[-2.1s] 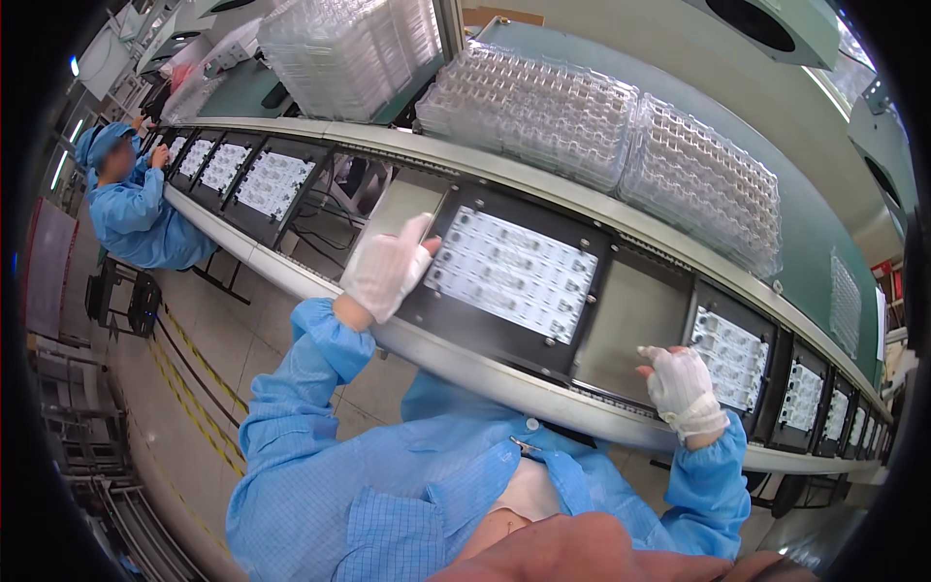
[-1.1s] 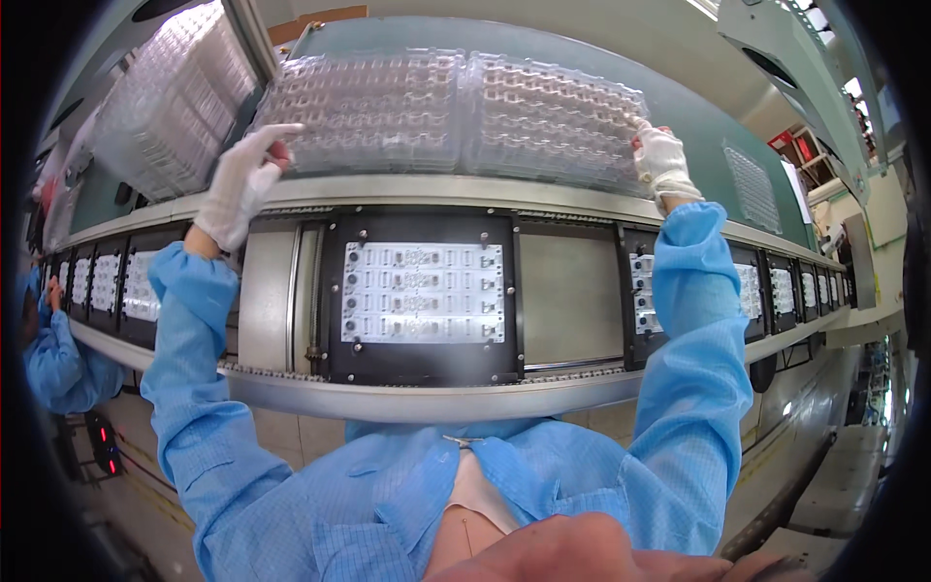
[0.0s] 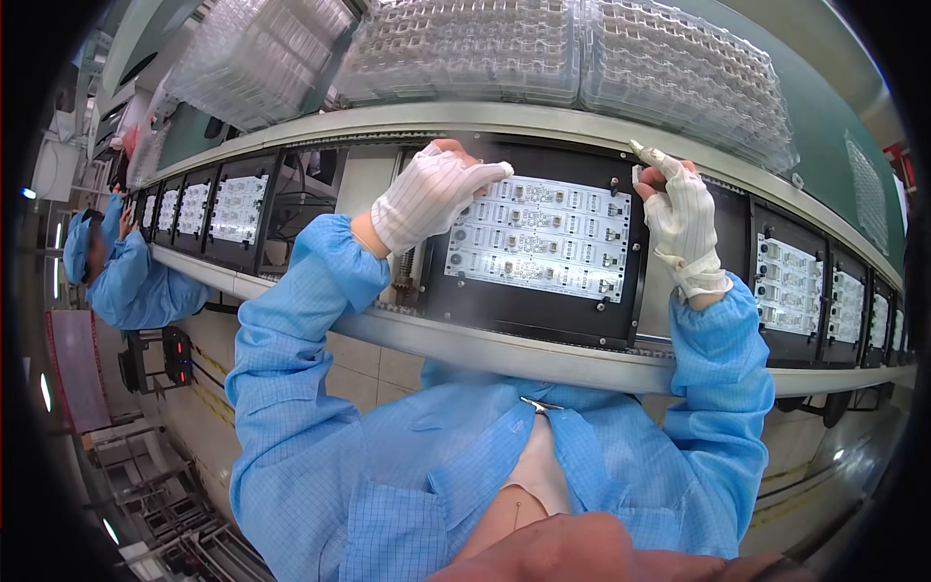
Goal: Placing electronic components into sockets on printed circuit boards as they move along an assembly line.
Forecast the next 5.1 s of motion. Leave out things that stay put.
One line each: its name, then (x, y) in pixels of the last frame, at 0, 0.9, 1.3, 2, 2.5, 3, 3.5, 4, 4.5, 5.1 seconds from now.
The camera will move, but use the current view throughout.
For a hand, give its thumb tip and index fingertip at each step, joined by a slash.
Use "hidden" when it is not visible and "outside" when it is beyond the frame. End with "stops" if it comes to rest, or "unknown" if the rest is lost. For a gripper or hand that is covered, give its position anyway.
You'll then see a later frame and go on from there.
small white electronic component: (637, 175) (623, 202) (638, 214) (673, 226) (617, 213) stops
small white electronic component: hidden hidden hidden hidden hidden hidden (763, 126) (615, 162) (635, 193) (617, 254)
small gray rectangular connector: (482, 189) (490, 212) (518, 196) (566, 204) stops
left hand: (480, 187)/(505, 171) (489, 211)/(519, 196) (518, 184)/(535, 159) (549, 183)/(573, 164) (526, 33)/(542, 17) (480, 19)/(500, 3) (505, 201)/(529, 183) (488, 210)/(511, 193) (513, 221)/(542, 208) (508, 204)/(525, 186)
right hand: (644, 186)/(641, 146) (632, 214)/(626, 175) (653, 225)/(636, 164) (693, 232)/(658, 188) (668, 235)/(646, 195) (780, 160)/(776, 122) (770, 136)/(765, 96) (630, 176)/(622, 131) (640, 203)/(644, 158) (636, 258)/(612, 208)

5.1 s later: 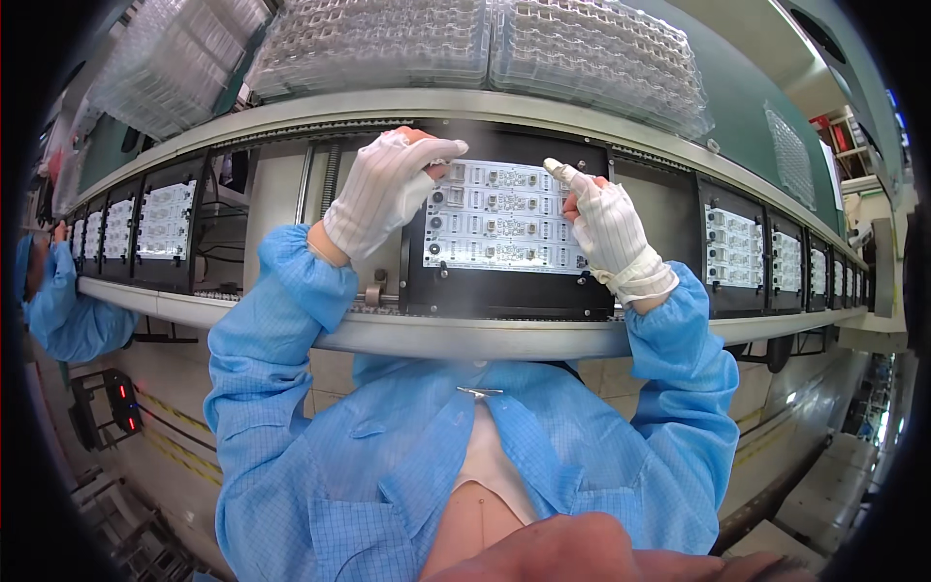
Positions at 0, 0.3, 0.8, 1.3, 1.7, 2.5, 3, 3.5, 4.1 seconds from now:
black carrier with white circuit board: (505, 217) (505, 217) (505, 217) (505, 217) (505, 217) (511, 211) (519, 200) stops
small white electronic component: hidden hidden hidden hidden hidden hidden hidden (700, 63) (609, 122)
left hand: (439, 168)/(457, 146) (433, 168)/(447, 151) (439, 191)/(454, 172) (448, 206)/(444, 199) (436, 204)/(441, 199) (303, 40)/(325, 22) (306, 32)/(329, 1) (444, 202)/(475, 169) (434, 213)/(459, 188)
right hand: (580, 212)/(551, 162) (584, 201)/(546, 160) (585, 203)/(542, 172) (576, 209)/(556, 158) (580, 199)/(575, 149) (595, 174)/(613, 146) (697, 93)/(699, 61) (696, 64)/(694, 40) (608, 138)/(604, 94)

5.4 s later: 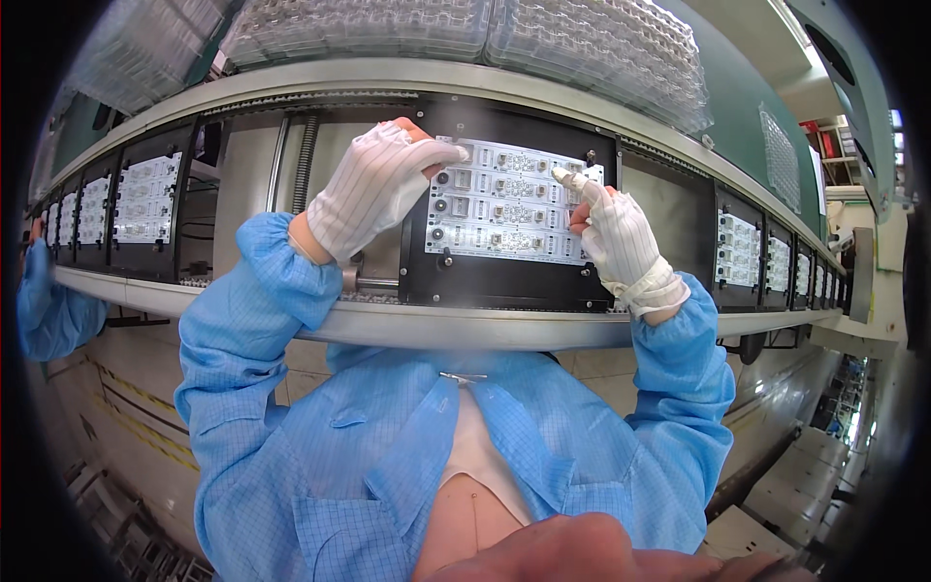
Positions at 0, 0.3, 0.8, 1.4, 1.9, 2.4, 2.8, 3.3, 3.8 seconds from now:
black carrier with white circuit board: (512, 202) (512, 202) (512, 202) (512, 202) (512, 202) (498, 197) (494, 195) (505, 196) (505, 196)
small white electronic component: hidden hidden hidden hidden (603, 73) (601, 131) (575, 119) (571, 126) (563, 221)
small gray rectangular connector: hidden hidden hidden hidden hidden hidden (398, 229) (412, 224) (426, 220)
left hand: (431, 171)/(450, 155) (428, 160)/(452, 142) outside (369, 100)/(409, 65) (431, 230)/(464, 212) (416, 223)/(449, 209) (379, 230)/(429, 190) (410, 227)/(432, 202) (394, 242)/(429, 216)
right hand: (590, 227)/(560, 179) (583, 232)/(552, 201) (607, 189)/(588, 154) (651, 49)/(643, 21) (619, 85)/(609, 38) (596, 134)/(617, 113) (572, 126)/(590, 103) (574, 138)/(589, 111) (582, 237)/(570, 175)

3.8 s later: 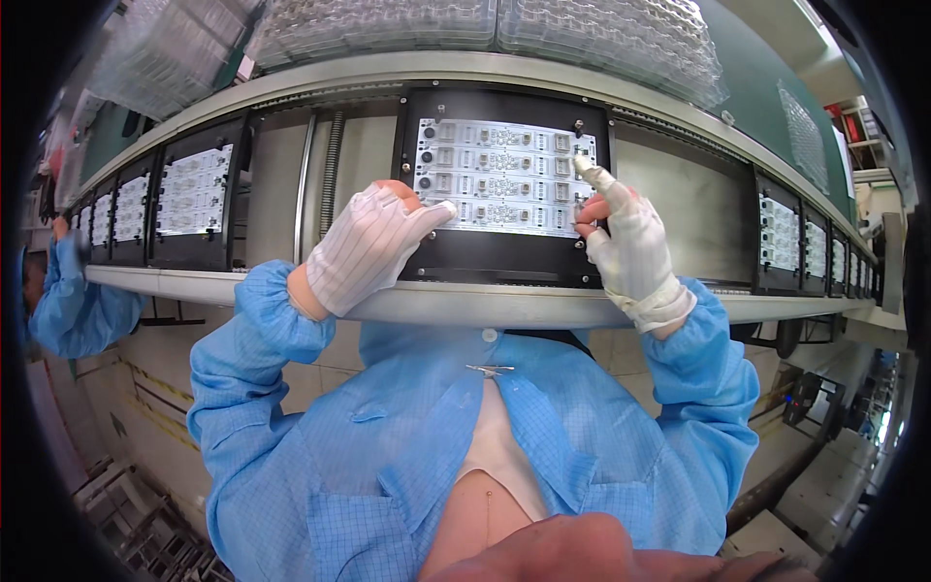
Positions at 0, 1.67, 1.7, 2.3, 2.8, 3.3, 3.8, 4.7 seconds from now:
small gray rectangular connector: (442, 212) hidden hidden hidden hidden hidden hidden (504, 216)
left hand: (413, 234)/(444, 207) (493, 173)/(506, 159) (495, 178)/(506, 165) (494, 206)/(515, 190) (538, 217)/(543, 191) (532, 215)/(533, 207) (443, 147)/(482, 125) (426, 137)/(444, 101)
right hand: (598, 229)/(580, 166) (583, 175)/(563, 144) (585, 176)/(563, 145) (592, 196)/(572, 167) (614, 208)/(592, 177) (606, 218)/(607, 199) (621, 93)/(606, 44) (576, 142)/(532, 99)

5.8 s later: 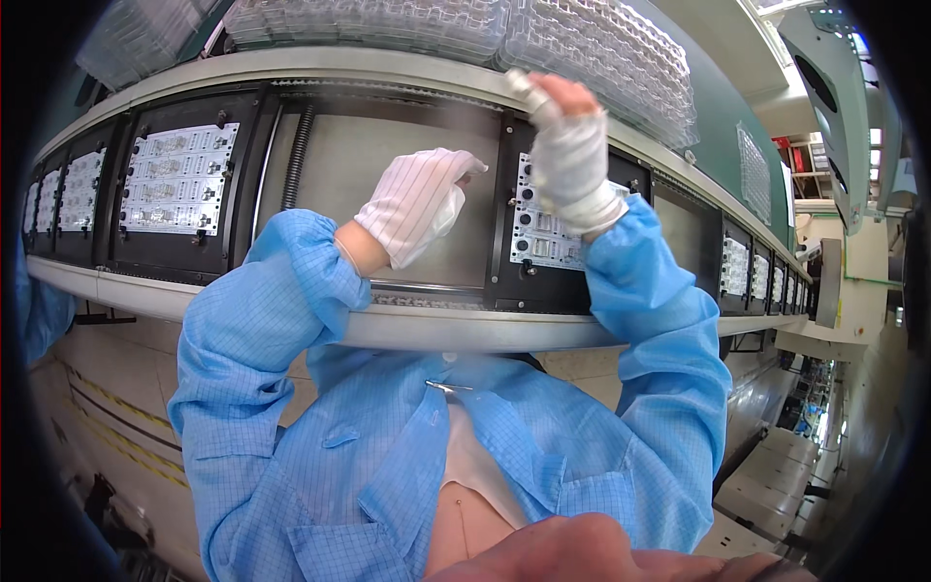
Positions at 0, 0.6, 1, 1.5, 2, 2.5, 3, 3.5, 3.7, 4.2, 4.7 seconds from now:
black carrier with white circuit board: (575, 215) (575, 215) (575, 215) (562, 220) (556, 215) (551, 213) (632, 235) (621, 241) stops
black carrier with white circuit board: (177, 179) (177, 179) (177, 179) (177, 179) (177, 179) (177, 179) (184, 171) (246, 183) (277, 175) (218, 198) (218, 198)
left hand: (460, 186)/(476, 170) (484, 207)/(483, 186) (489, 203)/(487, 191) (457, 191)/(474, 179) (468, 199)/(513, 192) (357, 181)/(416, 150) (231, 220)/(225, 166) (342, 258)/(359, 214) (367, 218)/(390, 187) outside (221, 100)/(250, 60)
right hand: (549, 118)/(519, 76) (525, 88)/(483, 48) (627, 170)/(636, 119) (618, 228)/(640, 197) (615, 224)/(633, 200) (620, 232)/(634, 194) (680, 245)/(693, 216) (627, 64)/(623, 37) (630, 58)/(622, 34) (622, 88)/(618, 41) (391, 147)/(381, 87)

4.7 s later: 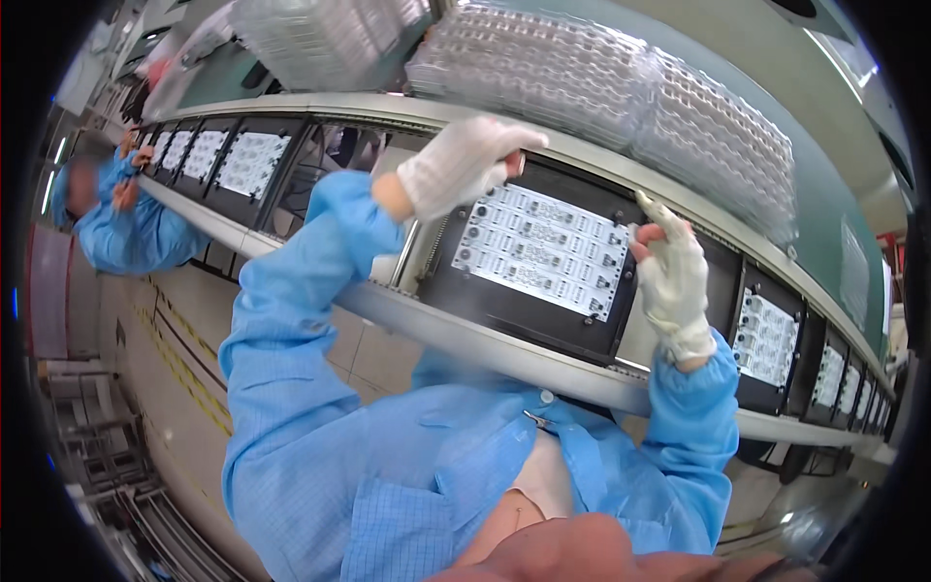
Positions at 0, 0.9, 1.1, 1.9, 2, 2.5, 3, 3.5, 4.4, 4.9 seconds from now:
black carrier with white circuit board: (543, 250) (543, 250) (543, 250) (543, 250) (543, 250) (407, 489) (499, 352) (505, 275) stops
small white electronic component: (633, 231) (422, 314) (359, 350) hidden hidden hidden (583, 347) (566, 255) stops
small gray rectangular connector: (511, 170) (339, 261) (309, 287) hidden hidden hidden (474, 238) stops
left hand: (502, 164)/(536, 141) (298, 282)/(311, 273) (265, 313)/(273, 308) (219, 418)/(227, 422) (280, 440)/(293, 447) (311, 484)/(312, 469) (383, 329)/(394, 308) (409, 207)/(427, 191) (360, 69)/(379, 49) (365, 56)/(381, 43)
right hand: (642, 246)/(645, 202) (412, 330)/(414, 295) (348, 368)/(337, 336) (262, 454)/(245, 437) (350, 488)/(331, 472) (468, 572)/(463, 564) (574, 423)/(579, 381) (575, 272)/(542, 230) (586, 222)/(563, 188) (623, 94)/(618, 68)

